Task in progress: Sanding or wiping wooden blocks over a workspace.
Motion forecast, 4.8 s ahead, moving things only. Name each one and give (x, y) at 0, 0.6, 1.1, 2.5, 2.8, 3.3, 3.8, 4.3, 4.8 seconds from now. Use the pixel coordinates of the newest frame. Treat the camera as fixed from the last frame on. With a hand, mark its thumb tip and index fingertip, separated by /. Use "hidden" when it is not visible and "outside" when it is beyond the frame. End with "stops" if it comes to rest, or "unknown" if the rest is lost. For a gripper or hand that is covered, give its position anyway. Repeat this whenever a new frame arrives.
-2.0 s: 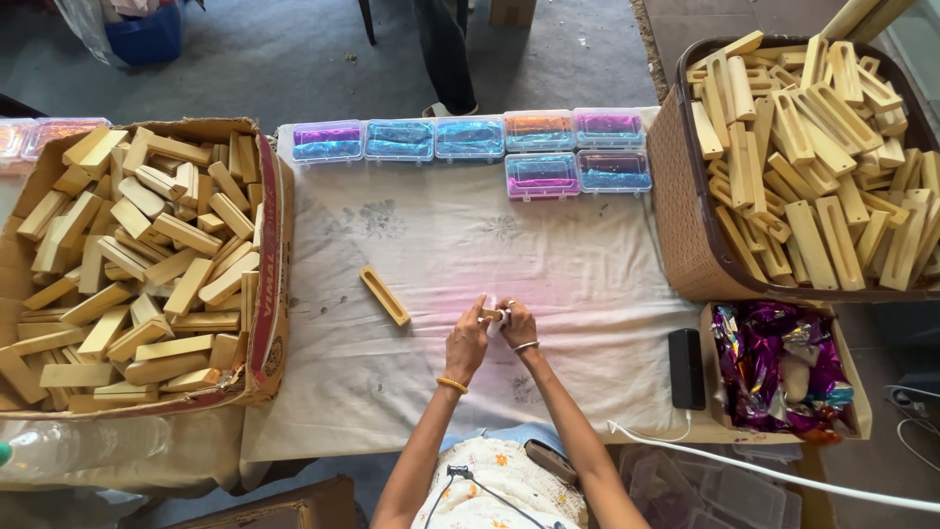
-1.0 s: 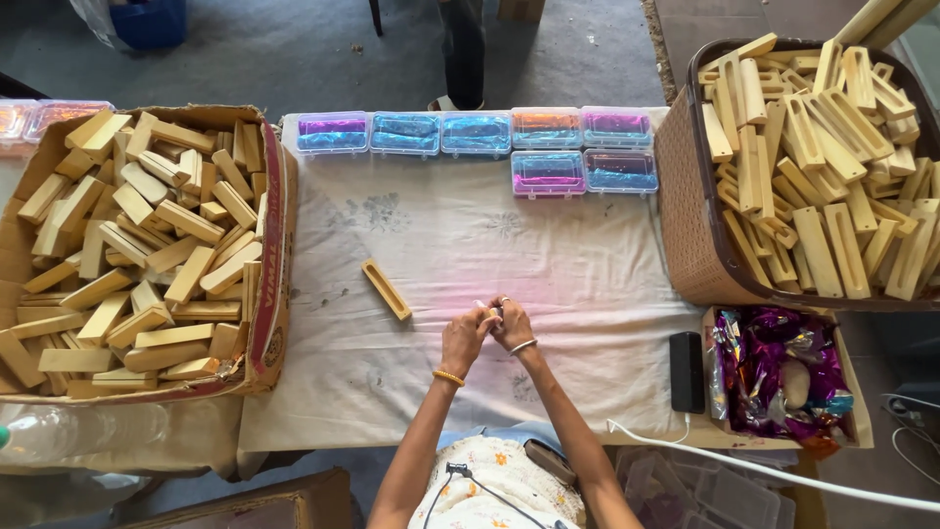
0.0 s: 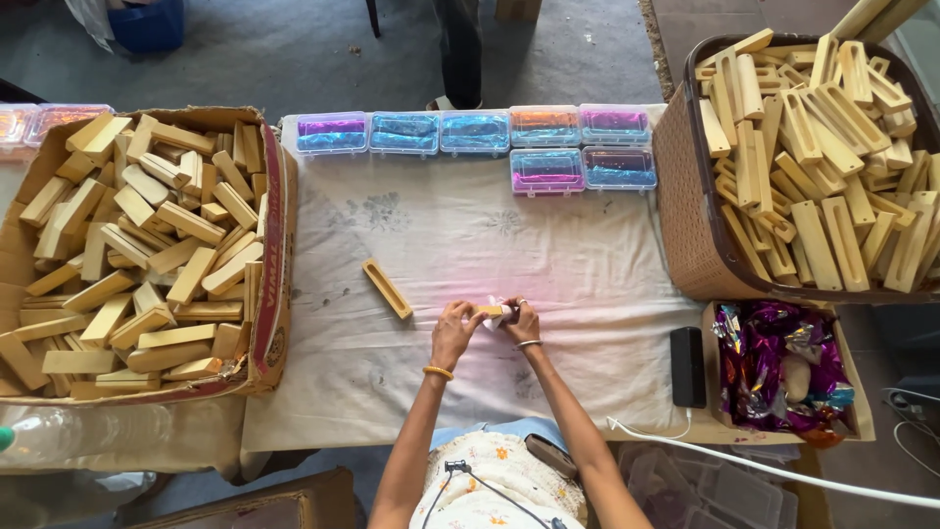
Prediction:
grooved wooden block: (488, 312) (482, 313) (479, 314) (472, 325) (477, 322) (485, 316) (471, 321) (470, 317) (516, 328)
small white cloth: (501, 312) (469, 304) (477, 301) (485, 315) (487, 319) (469, 323) (487, 312) (480, 309) (475, 310)
left hand: (486, 312)/(474, 308) (461, 303)/(479, 317) (460, 305)/(476, 313) (456, 312)/(475, 323) (455, 308)/(471, 329) (447, 313)/(473, 318) (449, 313)/(471, 317) (449, 303)/(469, 319) (470, 308)/(490, 332)
right hand: (493, 317)/(504, 302) (480, 316)/(467, 302) (495, 304)/(490, 293) (509, 297)/(505, 297) (493, 316)/(505, 299) (454, 332)/(457, 307) (483, 312)/(483, 293) (483, 314)/(482, 305) (481, 311)/(479, 310)

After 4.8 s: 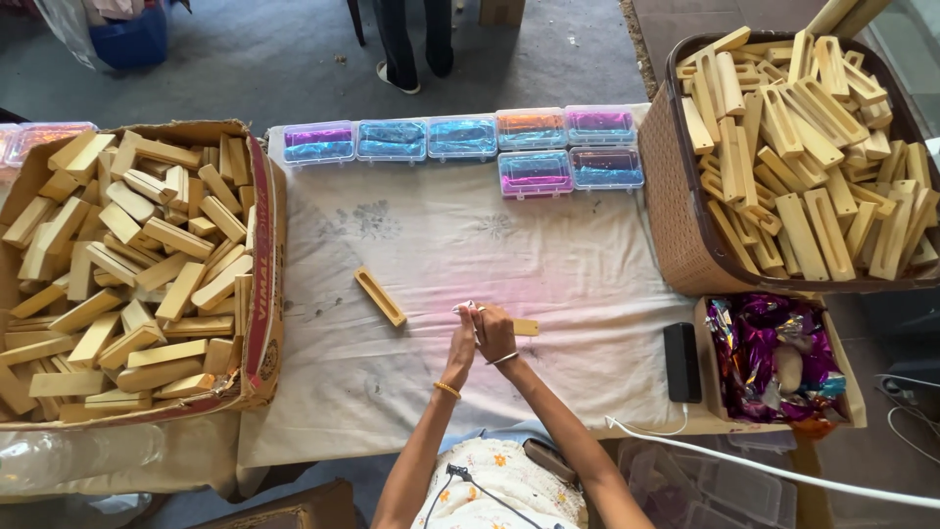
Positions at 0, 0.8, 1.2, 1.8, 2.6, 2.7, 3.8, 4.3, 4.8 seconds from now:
grooved wooden block: (508, 325) (506, 323) (505, 323) (498, 296) (455, 280) (441, 288) (466, 318) stops
small white cloth: (467, 309) (464, 306) (462, 304) (472, 289) (474, 286) (461, 298) (481, 329) stops
left hand: (462, 307)/(482, 330) (436, 298)/(462, 310) (474, 317)/(482, 317) (462, 283)/(470, 304) (443, 255)/(447, 274) (428, 262)/(435, 287) (453, 293)/(446, 310) (460, 292)/(448, 308) (461, 289)/(449, 304)
right hand: (473, 309)/(471, 309) (484, 309)/(483, 296) (479, 313)/(475, 296) (469, 309)/(480, 282) (460, 292)/(471, 279) (445, 305)/(463, 288) (458, 344)/(483, 309) stops

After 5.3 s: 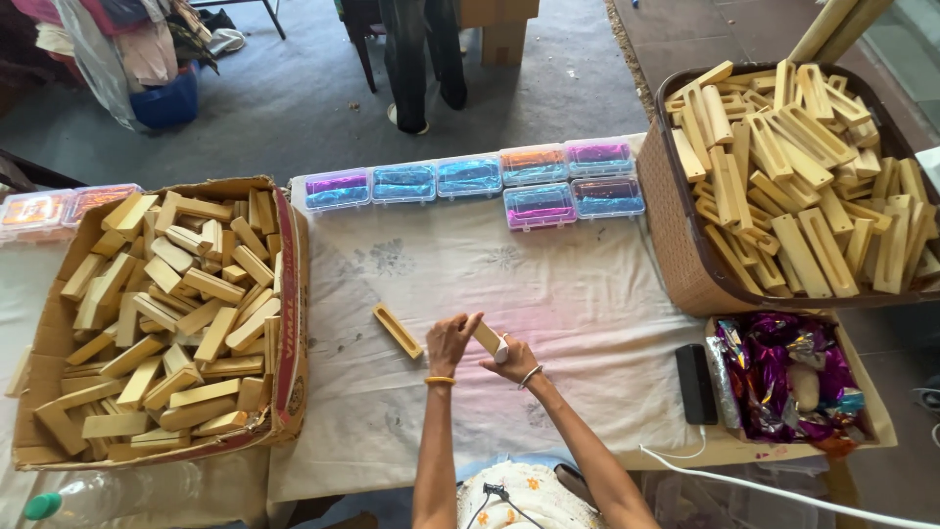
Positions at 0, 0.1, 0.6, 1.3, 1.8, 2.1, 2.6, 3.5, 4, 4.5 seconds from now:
grooved wooden block: (488, 338) (490, 339) (495, 342) (496, 342) (493, 343) (496, 341) (480, 341) (483, 342) (503, 336) (515, 348)
small white cloth: (502, 351) (502, 350) (506, 351) (507, 347) (512, 347) (524, 329) (495, 337) (497, 331) (475, 322) (478, 329)
left hand: (481, 314)/(468, 328) (487, 316)/(474, 330) (495, 328)/(484, 335) (500, 325)/(483, 335) (485, 319)/(489, 333) (475, 318)/(484, 333) (463, 325)/(473, 335) (462, 322)/(478, 336) (463, 314)/(474, 333) (477, 315)/(487, 340)
right hand: (478, 364)/(492, 337) (477, 362)/(493, 331) (481, 362)/(497, 335) (491, 349)/(504, 330) (498, 350)/(504, 335) (529, 321)/(528, 321) (491, 348)/(487, 329) (506, 354)/(494, 324) (472, 330)/(478, 318) (472, 339)/(481, 320)

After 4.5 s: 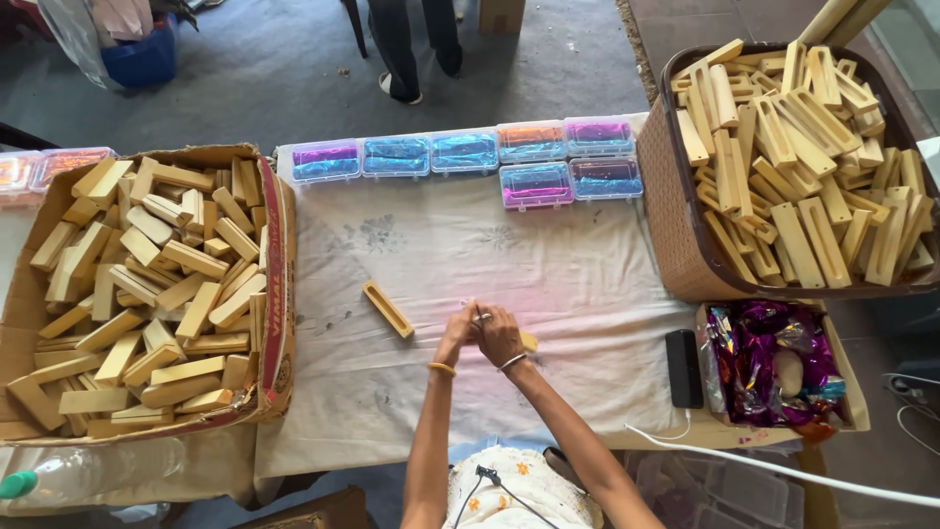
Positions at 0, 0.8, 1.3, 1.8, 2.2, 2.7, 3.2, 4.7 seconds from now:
grooved wooden block: (510, 331) (479, 321) (477, 325) (481, 321) (496, 319) (486, 318) (463, 294) (501, 329)
small white cloth: (473, 312) (496, 333) (507, 337) (520, 325) (520, 314) (528, 314) (491, 329) (524, 303)
left hand: (471, 298)/(481, 322) (455, 298)/(477, 315) (447, 296)/(467, 315) (451, 302)/(479, 315) (488, 303)/(484, 314) (471, 299)/(474, 311) (474, 299)/(477, 303) (497, 326)/(504, 339)
right hand: (467, 322)/(476, 303) (478, 340)/(492, 315) (482, 350)/(497, 326) (504, 315)/(517, 306) (531, 297)/(518, 321) (518, 305)/(520, 311) (479, 330)/(485, 317) (534, 298)/(528, 297)

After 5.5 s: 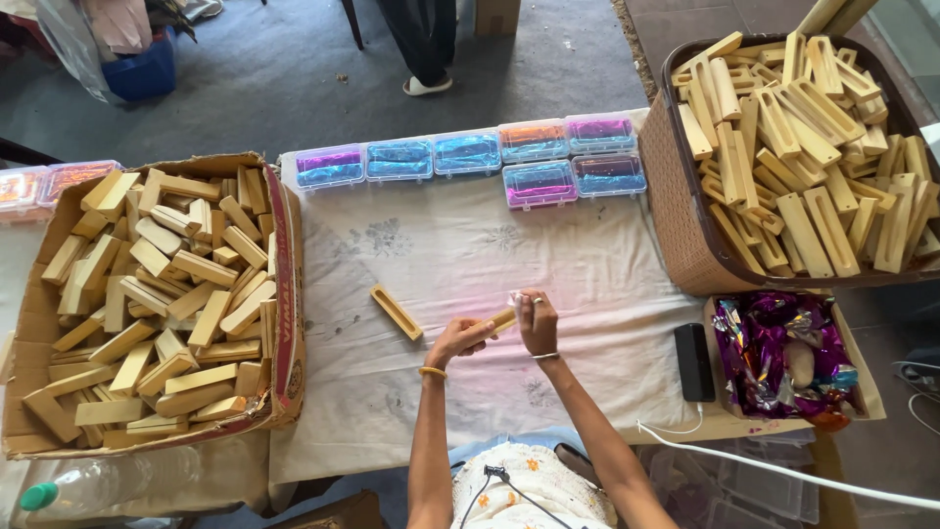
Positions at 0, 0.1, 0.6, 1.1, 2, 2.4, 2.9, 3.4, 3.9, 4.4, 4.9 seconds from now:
grooved wooden block: (496, 323) (498, 322) (497, 327) (489, 325) (475, 312) (485, 314) stops
small white cloth: (515, 300) (523, 312) (520, 301) (537, 308) (502, 312) (504, 323) (489, 320) (489, 312) (482, 310) (494, 321) (497, 327)
left hand: (491, 322)/(493, 338) (499, 330)/(486, 337) (492, 325)/(498, 341) (481, 319)/(478, 317) (466, 305)/(464, 300) (469, 303)/(469, 299) (478, 308)/(477, 303) (487, 313)/(484, 304) (482, 312)/(479, 303) (467, 310)/(462, 295) (473, 308)/(467, 293)
right hand: (525, 294)/(520, 294) (533, 295)/(524, 305) (526, 299)/(520, 297) (537, 303)/(534, 301) (527, 307)/(516, 298) (508, 319)/(501, 305) (491, 325)/(495, 307) (490, 320)/(492, 306) (487, 317)/(485, 303) (500, 319)/(496, 312) (499, 320)/(496, 311)

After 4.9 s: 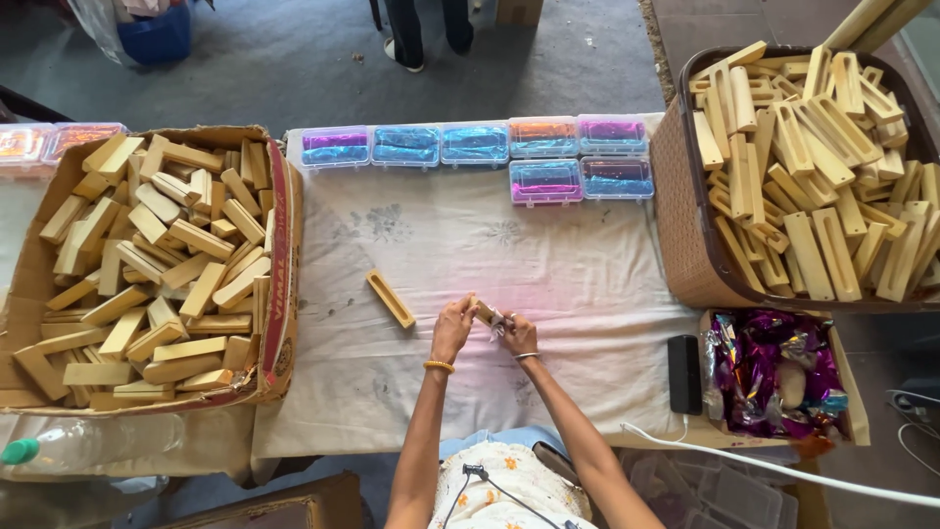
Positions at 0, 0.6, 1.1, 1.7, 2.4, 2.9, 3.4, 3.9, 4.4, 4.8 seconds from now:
small white cloth: (499, 326) (501, 327) (500, 326) (498, 328) (500, 319) (491, 325) (482, 327) (493, 345) (491, 333) (490, 335)
right hand: (502, 319)/(500, 310) (500, 326)/(500, 312) (500, 326)/(501, 314) (497, 329)/(500, 316) (506, 318)/(508, 310) (495, 327)/(492, 319) (489, 326)/(484, 319) (498, 339)/(498, 332) stops

